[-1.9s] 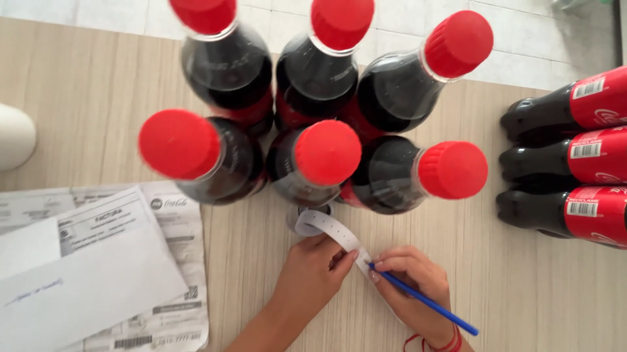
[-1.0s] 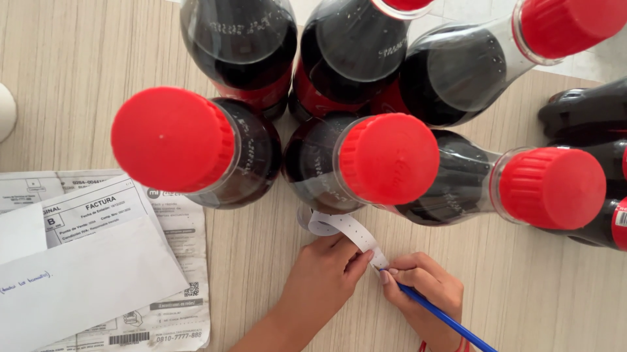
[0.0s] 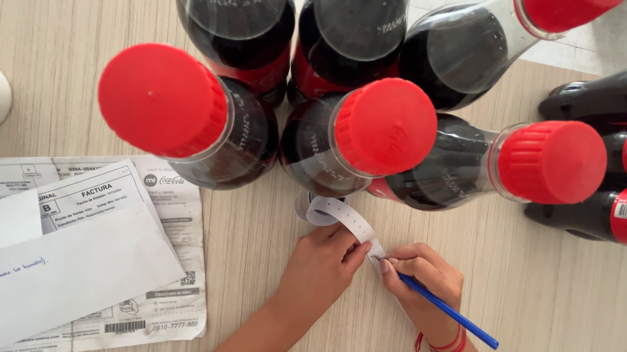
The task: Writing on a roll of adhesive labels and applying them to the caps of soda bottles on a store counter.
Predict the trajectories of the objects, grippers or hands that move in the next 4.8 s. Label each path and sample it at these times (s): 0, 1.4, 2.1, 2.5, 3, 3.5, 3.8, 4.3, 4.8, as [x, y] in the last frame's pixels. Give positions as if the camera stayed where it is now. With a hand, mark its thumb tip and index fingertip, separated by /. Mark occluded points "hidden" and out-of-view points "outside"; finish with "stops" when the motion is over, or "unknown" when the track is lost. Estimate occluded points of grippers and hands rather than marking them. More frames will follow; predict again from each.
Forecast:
blue ballpoint pen: [439, 304] [444, 300] [377, 297] stops
red-capped Coca-Cola bottle: [439, 163] [439, 163] [439, 163] [439, 163] [439, 163] [439, 163] [439, 163] [439, 163] [432, 179]
small white price sticker: hidden hidden hidden [416, 318] [473, 330] [447, 273] [451, 275] [461, 278] [444, 257]
left hand: [367, 242]/[353, 249] [367, 242]/[355, 247] [376, 259]/[370, 264] [384, 264]/[374, 267] [371, 260]/[356, 268] stops
right hand: [380, 263]/[394, 273] [389, 256]/[401, 271] [389, 277]/[399, 264] [397, 289]/[405, 287] [428, 257]/[442, 262] [422, 210]/[439, 220] [414, 201]/[439, 218] [419, 207]/[443, 228] [410, 202]/[474, 177]

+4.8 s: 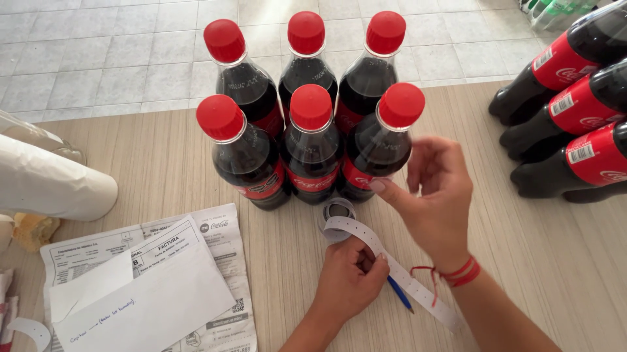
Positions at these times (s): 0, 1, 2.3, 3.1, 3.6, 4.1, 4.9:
blue ballpoint pen: [397, 289] [397, 289] [446, 215] [416, 302] [442, 281] [437, 260] [429, 257]
red-capped Coca-Cola bottle: [375, 154] [498, 96] [499, 78] stops
small white price sticker: [376, 181] [518, 108] [521, 74] stops
left hand: [382, 258]/[369, 268] [374, 256]/[365, 263] [378, 257]/[373, 262] [376, 248]/[369, 251] [375, 244]/[363, 256] stops
right hand: [373, 179]/[409, 149] [453, 135]/[499, 110] [447, 257]/[450, 253] [395, 264]/[411, 269] [391, 264]/[391, 261] [388, 259]/[404, 268] [386, 260]/[404, 270]

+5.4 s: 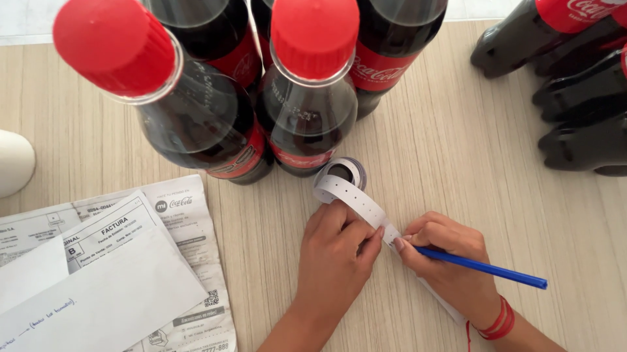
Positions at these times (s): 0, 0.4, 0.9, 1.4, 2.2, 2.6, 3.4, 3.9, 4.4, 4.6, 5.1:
blue ballpoint pen: [473, 264] [477, 265] [478, 265] [479, 261] [397, 229] stops
small white price sticker: hidden hidden hidden hidden hidden [397, 248] [404, 88] [370, 66] [371, 69] [374, 67] [387, 65]
right hand: [396, 242]/[418, 255] [398, 240]/[423, 256] [398, 242]/[424, 257] [402, 237]/[424, 256] [413, 244]/[419, 234] [405, 252]/[403, 244] [404, 82]/[417, 80] [381, 44]/[396, 70] [391, 49]/[395, 53] [397, 53]/[395, 53] [398, 44]/[414, 65]

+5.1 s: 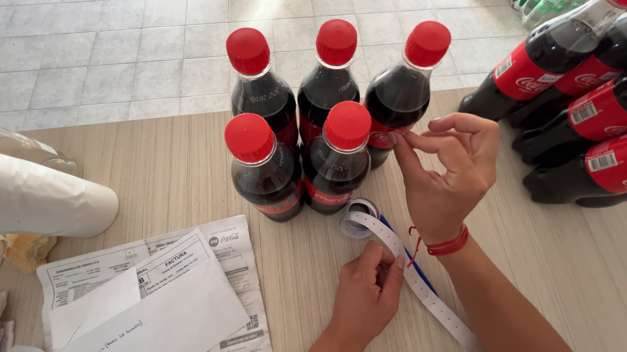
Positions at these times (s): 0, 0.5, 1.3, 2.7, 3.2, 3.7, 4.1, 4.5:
blue ballpoint pen: [409, 258] [409, 258] [409, 258] [409, 258] [409, 258] [407, 248] [477, 310] [471, 310]
red-capped Coca-Cola bottle: [396, 101] [396, 101] [392, 132] [531, 127] [540, 118] [526, 122] stops
small white price sticker: [390, 137] [398, 136] [395, 136] hidden hidden [554, 130] stops
left hand: [402, 260]/[390, 272] [400, 264]/[384, 277] [384, 66]/[430, 61] [621, 59]/outside outside [415, 279]/[384, 257] [438, 274]/[398, 239] [405, 261]/[386, 260]
right hand: [396, 125]/[408, 139] [393, 134]/[414, 134] [409, 135]/[423, 133] [433, 229]/[433, 231] [428, 236]/[435, 239] [421, 271]/[435, 272] [441, 285]/[447, 270] [434, 280]/[451, 278]

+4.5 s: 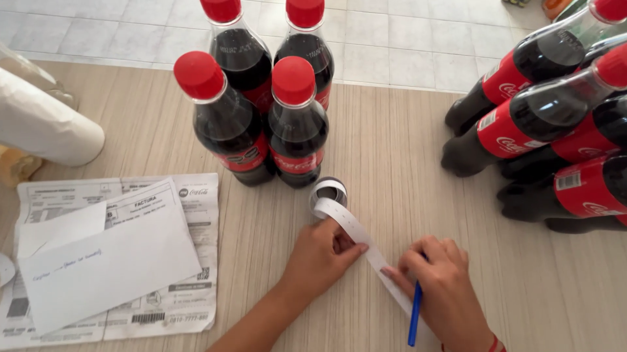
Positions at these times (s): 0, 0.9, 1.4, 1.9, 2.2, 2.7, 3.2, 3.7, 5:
blue ballpoint pen: [416, 305] [420, 287] [419, 288] [420, 286] [418, 285] [418, 284] [418, 284] [419, 281] [361, 219]
right hand: [389, 271]/[406, 273] [369, 265]/[377, 268] [368, 266]/[377, 270] [370, 265]/[382, 271] [369, 264]/[379, 269] [369, 262]/[382, 270] [370, 263]/[383, 270] [373, 259]/[385, 268] [368, 269]/[369, 263]

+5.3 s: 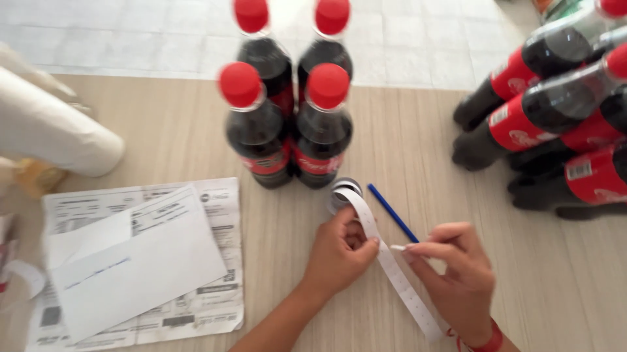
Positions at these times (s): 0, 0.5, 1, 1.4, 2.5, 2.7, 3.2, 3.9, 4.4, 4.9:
roll of white adhesive labels: [347, 198] [342, 200] [342, 200] [344, 199] [345, 204] [345, 203] [360, 205] stops
red-capped Coca-Cola bottle: [320, 140] [320, 140] [320, 140] [320, 140] [327, 139] [333, 139] [442, 140] [532, 165] [558, 165] [558, 165]
small white price sticker: [398, 247] [326, 179] [323, 162] [333, 158] hidden hidden hidden hidden hidden hidden
left hand: [377, 242]/[375, 228] [374, 256]/[365, 254] [371, 255]/[367, 255] [371, 257]/[369, 250] [383, 245]/[372, 246] [381, 247]/[372, 247] [389, 249]/[374, 249] [388, 248]/[372, 250] stops
right hand: [405, 248]/[411, 249] [327, 182]/[335, 180] [324, 165]/[336, 162] [327, 161]/[345, 161] [313, 186]/[337, 136] [319, 180]/[340, 140] [406, 179]/[438, 143] [481, 197]/[527, 177] [451, 205]/[459, 197] [440, 163]/[473, 128]

